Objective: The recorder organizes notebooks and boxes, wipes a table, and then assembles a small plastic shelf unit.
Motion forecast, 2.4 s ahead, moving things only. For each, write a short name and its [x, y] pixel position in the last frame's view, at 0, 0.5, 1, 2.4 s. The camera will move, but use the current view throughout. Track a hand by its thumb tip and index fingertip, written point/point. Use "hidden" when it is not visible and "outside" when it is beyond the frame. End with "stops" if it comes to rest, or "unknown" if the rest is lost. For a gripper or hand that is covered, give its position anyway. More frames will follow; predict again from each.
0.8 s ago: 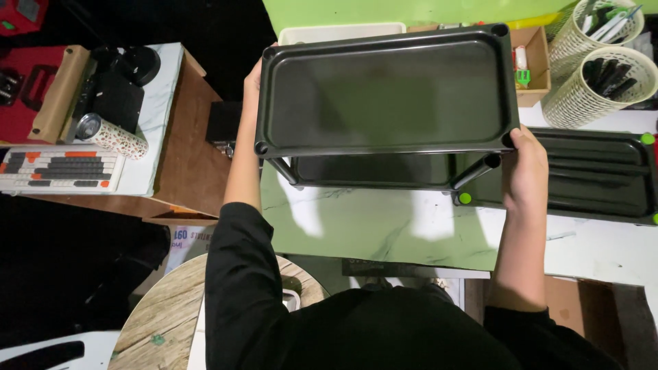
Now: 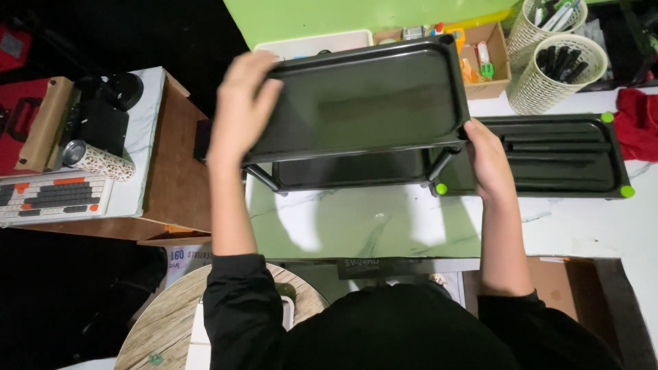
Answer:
black plastic shelf tray with open corner holes: [355, 100] [352, 102] [366, 99] [330, 111]
left hand: [276, 83]/[271, 59] [450, 164]/[468, 131] [466, 105]/[466, 78] [430, 61]/[424, 34]
right hand: [470, 124]/[453, 117] [467, 137]/[453, 126] [458, 78]/[462, 55] [430, 45]/[415, 46]

